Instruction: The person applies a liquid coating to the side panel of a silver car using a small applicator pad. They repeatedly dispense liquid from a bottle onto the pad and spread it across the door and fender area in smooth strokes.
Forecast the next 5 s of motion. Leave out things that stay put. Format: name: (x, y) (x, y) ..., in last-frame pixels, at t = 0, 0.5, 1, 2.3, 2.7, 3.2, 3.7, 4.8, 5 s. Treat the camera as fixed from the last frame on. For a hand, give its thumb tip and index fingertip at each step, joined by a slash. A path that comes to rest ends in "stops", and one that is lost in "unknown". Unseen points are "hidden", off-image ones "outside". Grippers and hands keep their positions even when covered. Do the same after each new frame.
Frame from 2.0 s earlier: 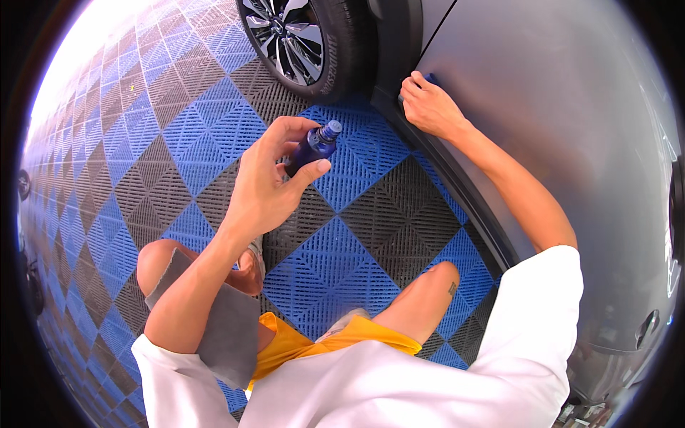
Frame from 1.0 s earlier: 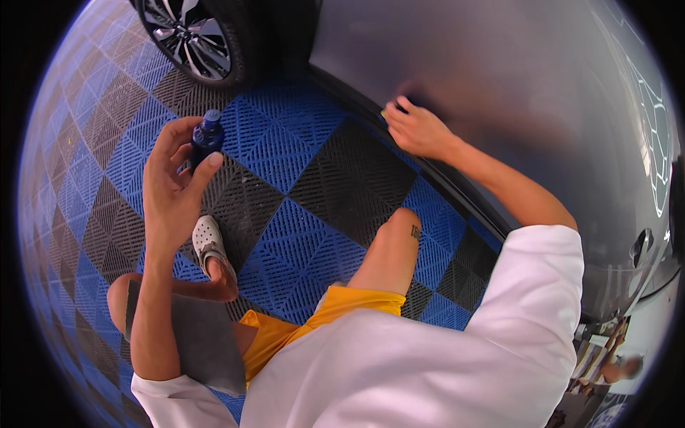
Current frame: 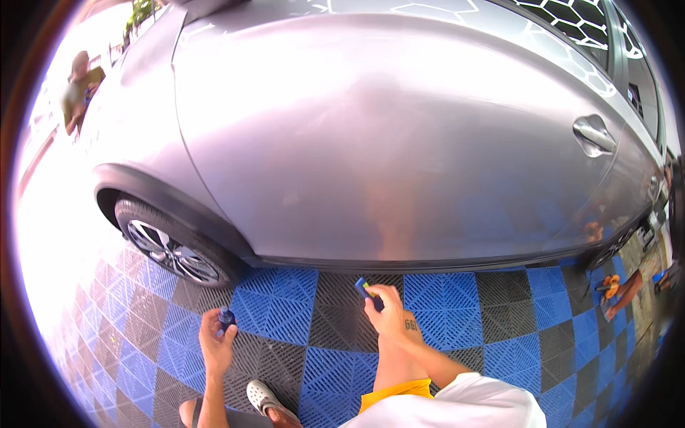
small dark blue bottle: (226, 320) (288, 312) (370, 299) (406, 286) (407, 283) (395, 280) (297, 293) (286, 293) (286, 293)
blue and yellow applicator pad: (369, 293) (385, 317) (412, 303) (409, 294) (407, 298) (425, 291) (579, 135) (584, 139) (560, 141)
left hand: (240, 324)/(227, 309) (297, 322)/(286, 302) (378, 313)/(371, 289) (398, 298)/(415, 277) (400, 294)/(414, 273) (397, 293)/(397, 270) (304, 296)/(293, 279) (289, 294)/(280, 277) (289, 295)/(279, 278)
right hand: (371, 301)/(373, 287) (391, 318)/(386, 309) (420, 302)/(414, 292) (418, 294)/(412, 285) (418, 298)/(409, 288) (433, 292)/(426, 282) (581, 148)/(580, 135) (574, 122)/(571, 115) (570, 144)/(566, 139)

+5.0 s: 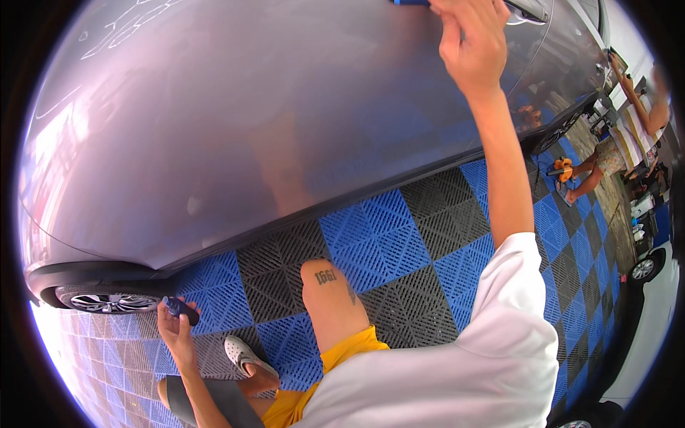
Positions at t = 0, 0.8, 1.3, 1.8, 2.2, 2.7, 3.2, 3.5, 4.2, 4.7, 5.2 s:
small dark blue bottle: (182, 310) (183, 322) (185, 330) (183, 335) (185, 340) (187, 339) (184, 330) (184, 324) (185, 317) (186, 318) (187, 329)
blue and yellow applicator pad: (420, 2) (386, 163) (385, 180) (347, 196) (314, 209) (288, 215) (256, 169) (214, 121) (319, 26) (455, 23) (316, 84)
left hand: (182, 313)/(170, 298) (183, 325)/(169, 306) (185, 335)/(171, 315) (184, 339)/(171, 324) (186, 344)/(173, 331) (190, 344)/(178, 330) (187, 334)/(176, 321) (186, 329)/(175, 314) (185, 321)/(175, 307) (188, 322)/(178, 308) (188, 334)/(174, 316)
right hand: (440, 3)/outside (388, 173)/(385, 167) (384, 188)/(382, 182) (344, 206)/(342, 203) (312, 220)/(309, 217) (290, 227)/(282, 220) (261, 186)/(248, 176) (225, 143)/(203, 129) (332, 43)/(310, 29) (461, 32)/(456, 22) (335, 96)/(321, 87)

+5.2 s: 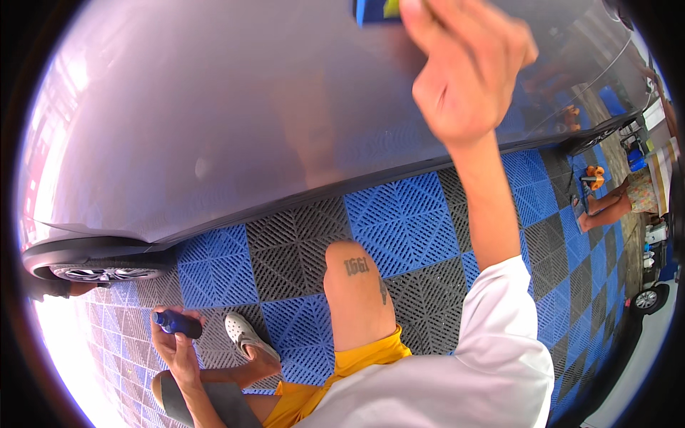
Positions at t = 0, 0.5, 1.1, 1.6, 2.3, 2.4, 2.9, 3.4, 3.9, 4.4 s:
small dark blue bottle: (180, 323) (178, 322) (172, 318) (173, 317) (176, 303) (177, 303) (178, 300) (179, 300) (180, 301) (175, 312)
blue and yellow applicator pad: (398, 7) (380, 171) (398, 165) (388, 156) (376, 137) (408, 133) (357, 127) (403, 73) (498, 22) (574, 28)
left hand: (179, 333)/(165, 304) (177, 331)/(161, 303) (168, 324)/(154, 296) (167, 325)/(153, 298) (173, 310)/(158, 282) (172, 312)/(157, 283) (175, 307)/(161, 280) (175, 306)/(160, 281) (179, 307)/(166, 279) (173, 317)/(160, 289)
right hand: (424, 32)/(408, 11) (373, 181)/(369, 175) (392, 171)/(396, 170) (373, 164)/(381, 159) (376, 145)/(377, 144) (401, 139)/(406, 136) (367, 130)/(368, 125) (410, 87)/(418, 77) (473, 43)/(492, 29) (553, 21)/(567, 14)

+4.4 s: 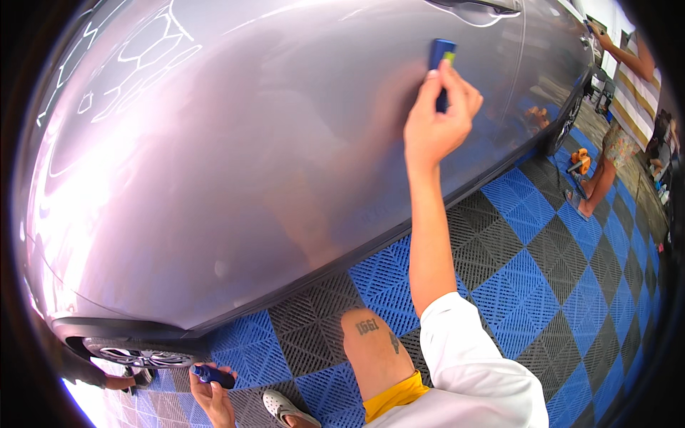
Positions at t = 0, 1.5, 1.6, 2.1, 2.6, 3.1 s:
blue and yellow applicator pad: (442, 71) (256, 232) (280, 221) (320, 223) (341, 237) (364, 238)
left hand: (213, 378)/(199, 359) (212, 388)/(199, 369) (212, 389)/(199, 369) (212, 386)/(198, 365) (211, 390)/(196, 369) (210, 393)/(196, 373)
right hand: (425, 78)/(432, 63) (262, 237)/(259, 231) (289, 228)/(288, 223) (316, 233)/(315, 227) (326, 248)/(334, 241) (350, 249)/(356, 245)

